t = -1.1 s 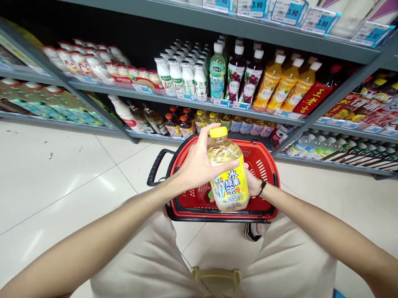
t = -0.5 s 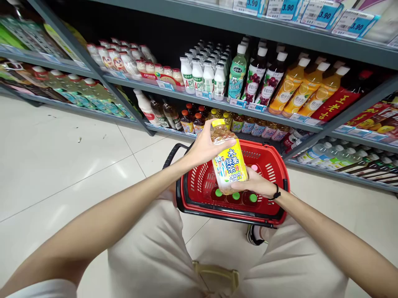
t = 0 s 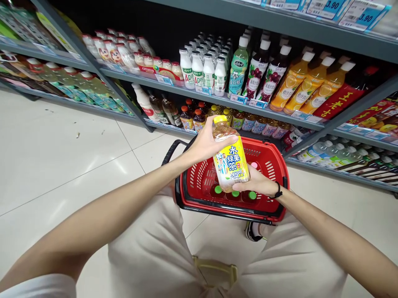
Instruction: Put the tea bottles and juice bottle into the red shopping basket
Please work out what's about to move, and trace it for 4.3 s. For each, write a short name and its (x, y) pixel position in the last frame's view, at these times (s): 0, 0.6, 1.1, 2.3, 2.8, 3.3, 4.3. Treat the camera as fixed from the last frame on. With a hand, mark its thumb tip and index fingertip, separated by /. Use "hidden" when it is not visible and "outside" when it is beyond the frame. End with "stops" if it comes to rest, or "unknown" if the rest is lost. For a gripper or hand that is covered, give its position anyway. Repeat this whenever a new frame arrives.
yellow-capped fruit green tea bottle: (229, 156) (230, 157) (242, 164) (245, 165) (240, 160) (236, 154) (225, 170)
left hand: (235, 141)/(224, 121) (235, 142)/(223, 122) (242, 169)/(239, 122) (242, 178)/(249, 129) (237, 154)/(231, 120) (223, 124)/(222, 125) (226, 154)/(219, 149)
right hand: (232, 188)/(227, 168) (235, 161)/(225, 165) (247, 154)/(234, 161) (252, 159)/(243, 165) (250, 152)/(236, 158) (251, 153)/(234, 162) (231, 175)/(227, 180)

